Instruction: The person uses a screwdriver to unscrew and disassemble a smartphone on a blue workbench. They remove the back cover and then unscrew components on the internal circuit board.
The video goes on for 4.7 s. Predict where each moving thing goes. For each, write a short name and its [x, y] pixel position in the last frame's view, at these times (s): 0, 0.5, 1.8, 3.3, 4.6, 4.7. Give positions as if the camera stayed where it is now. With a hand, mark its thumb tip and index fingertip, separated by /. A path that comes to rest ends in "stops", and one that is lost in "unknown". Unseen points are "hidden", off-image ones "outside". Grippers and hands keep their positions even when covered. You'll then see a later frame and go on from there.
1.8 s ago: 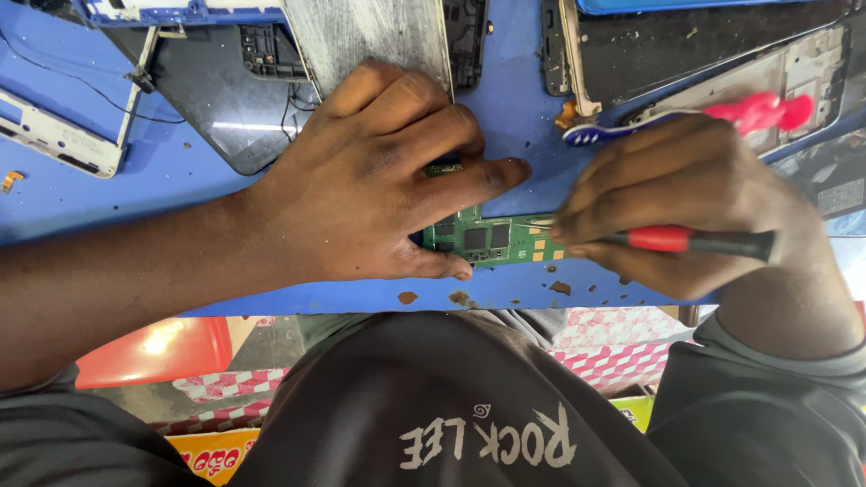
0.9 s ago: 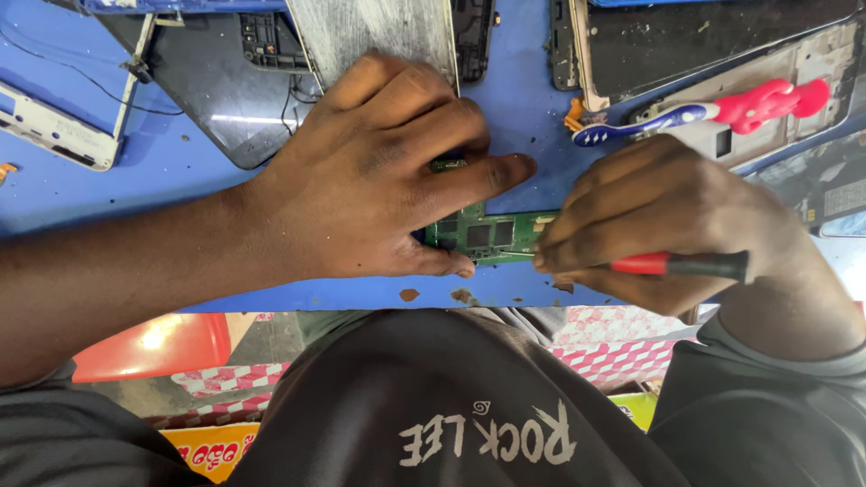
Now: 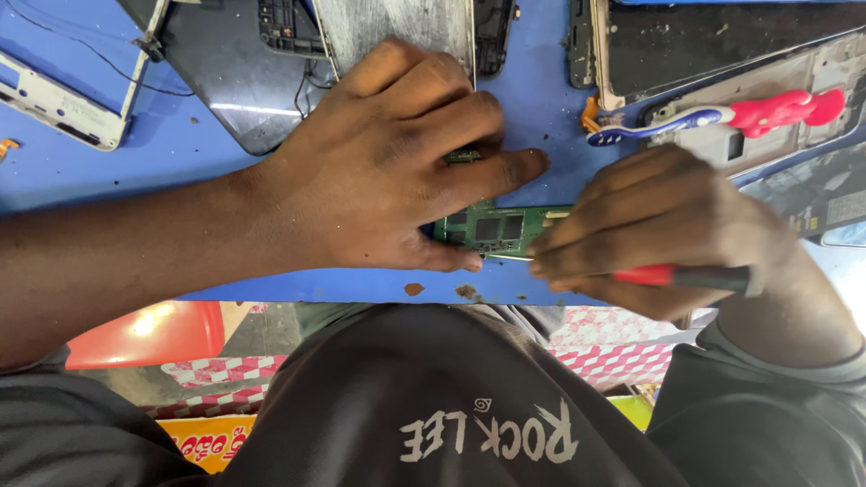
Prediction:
red and black screwdriver: [643, 275] [652, 275] [626, 270] [640, 232] [639, 229] [645, 220]
left hand: [457, 276]/[535, 167] [460, 271]/[560, 172] [452, 275]/[558, 181] [456, 281]/[536, 177] stops
right hand: [558, 279]/[555, 267] [553, 279]/[555, 266] [546, 253]/[548, 242] [553, 233]/[558, 215] [552, 227]/[559, 207] [552, 227]/[559, 204]

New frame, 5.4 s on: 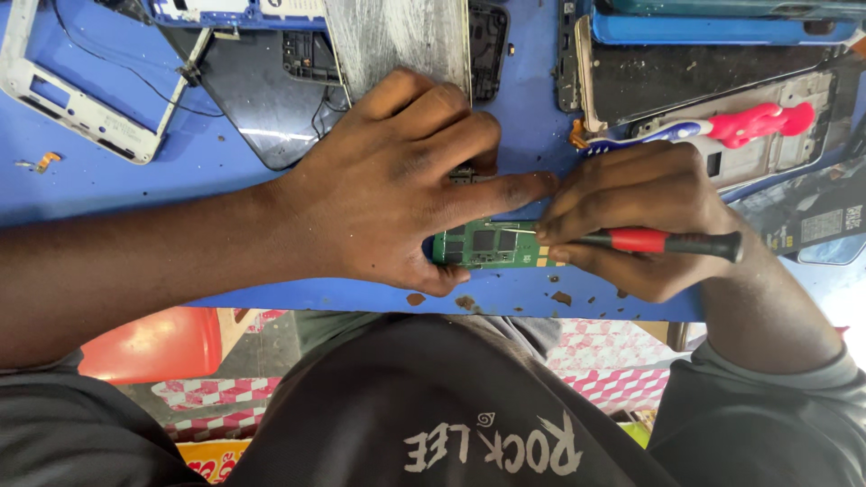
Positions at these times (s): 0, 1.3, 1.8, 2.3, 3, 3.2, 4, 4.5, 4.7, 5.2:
red and black screwdriver: [633, 239] [630, 259] [622, 262] [643, 251] [630, 242] [620, 248] stops
left hand: [451, 288]/[527, 192] [453, 286]/[540, 186] [455, 289]/[540, 187] [450, 290]/[538, 187] [449, 285]/[534, 191] [452, 287]/[551, 190] [459, 290]/[566, 192] [461, 287]/[561, 197] [460, 289]/[561, 195] [454, 292]/[551, 195]
right hand: [556, 250]/[559, 237] [557, 273]/[559, 265] [551, 283]/[554, 268] [558, 264]/[557, 255] [545, 251]/[548, 232] [540, 252]/[540, 232] [542, 255]/[541, 237] stops

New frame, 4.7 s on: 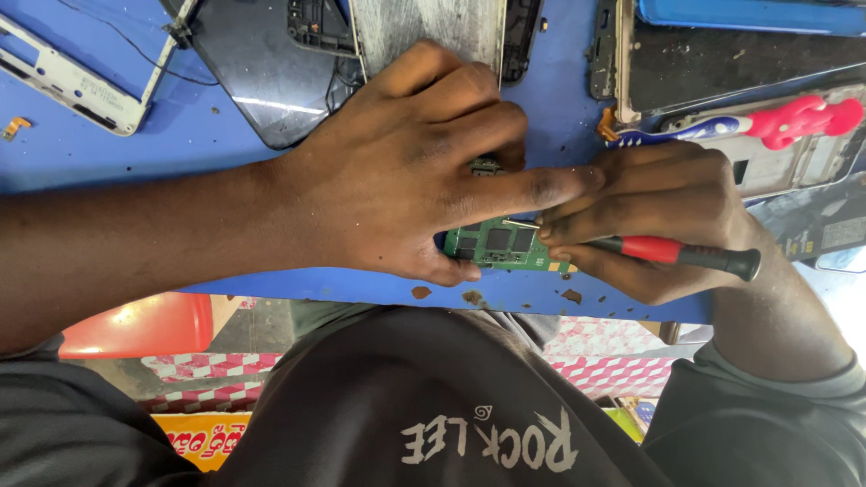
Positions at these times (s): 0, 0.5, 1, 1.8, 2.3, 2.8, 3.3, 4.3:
red and black screwdriver: [648, 249] [650, 251] [647, 255] [631, 259] [632, 262] [613, 294] [613, 295] [601, 303]
left hand: [468, 284]/[589, 192] [461, 286]/[577, 191] [473, 278]/[584, 192] [479, 275]/[584, 192] [471, 288]/[577, 181] [472, 284]/[491, 177] [470, 284]/[487, 178] [471, 280]/[482, 188]
right hand: [558, 253]/[560, 235] [559, 253]/[560, 237] [554, 250]/[553, 236] [534, 246]/[541, 243] [539, 243]/[544, 225] [524, 252]/[535, 244] [520, 259]/[537, 250] [512, 256]/[530, 249]

